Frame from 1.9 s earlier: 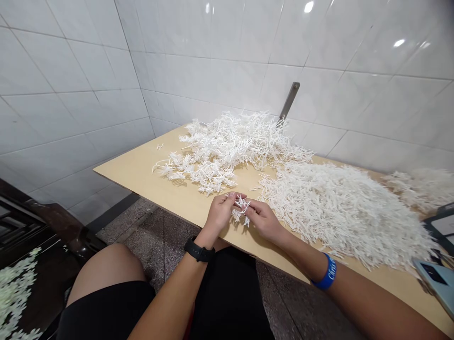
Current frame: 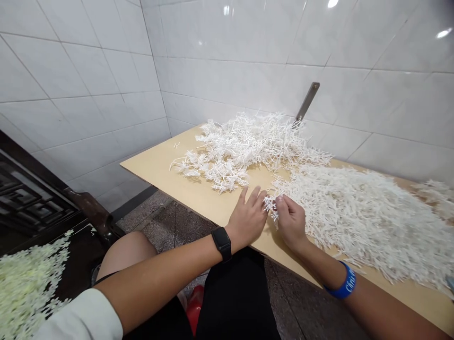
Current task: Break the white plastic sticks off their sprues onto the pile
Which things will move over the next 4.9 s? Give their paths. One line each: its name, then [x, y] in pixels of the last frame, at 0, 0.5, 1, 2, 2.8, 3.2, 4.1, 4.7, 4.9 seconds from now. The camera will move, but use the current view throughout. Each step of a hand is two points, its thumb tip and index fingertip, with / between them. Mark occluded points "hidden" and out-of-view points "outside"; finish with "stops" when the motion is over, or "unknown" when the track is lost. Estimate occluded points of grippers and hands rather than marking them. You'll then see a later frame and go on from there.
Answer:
white plastic sprue with sticks: [270, 205] [275, 204] [268, 207] [256, 212] [254, 215] [256, 214] [257, 203] [259, 212] [264, 200]
left hand: [266, 213]/[267, 203] [265, 211]/[269, 201] [230, 188]/[237, 185] [255, 198]/[258, 199] [253, 196]/[252, 202] [236, 185]/[236, 194] [259, 199]/[261, 186] [234, 181]/[244, 190] [250, 195]/[254, 191]

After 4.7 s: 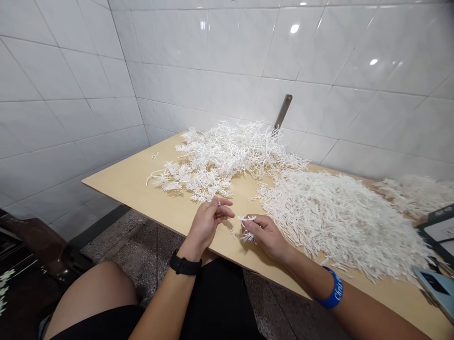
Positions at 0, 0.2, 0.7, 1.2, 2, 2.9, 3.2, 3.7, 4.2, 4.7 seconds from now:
white plastic sprue with sticks: [248, 229] [252, 213] [250, 209] [239, 221] [253, 208] [246, 215] [246, 221] [252, 215] stops
left hand: [219, 195]/[230, 204] [237, 209]/[241, 204] [257, 227]/[247, 195] [230, 203]/[239, 214] [243, 216]/[242, 195] [243, 213]/[251, 205] [243, 212]/[254, 208] [234, 202]/[238, 202] [239, 212]/[243, 202] [236, 209]/[242, 205]
right hand: [245, 221]/[247, 237] [253, 205]/[248, 213] [249, 207]/[245, 215] [237, 225]/[245, 244] [256, 204]/[249, 204] [239, 222]/[239, 228] [237, 226]/[246, 239] [249, 211]/[248, 225] [252, 211]/[243, 202] [256, 206]/[244, 206]

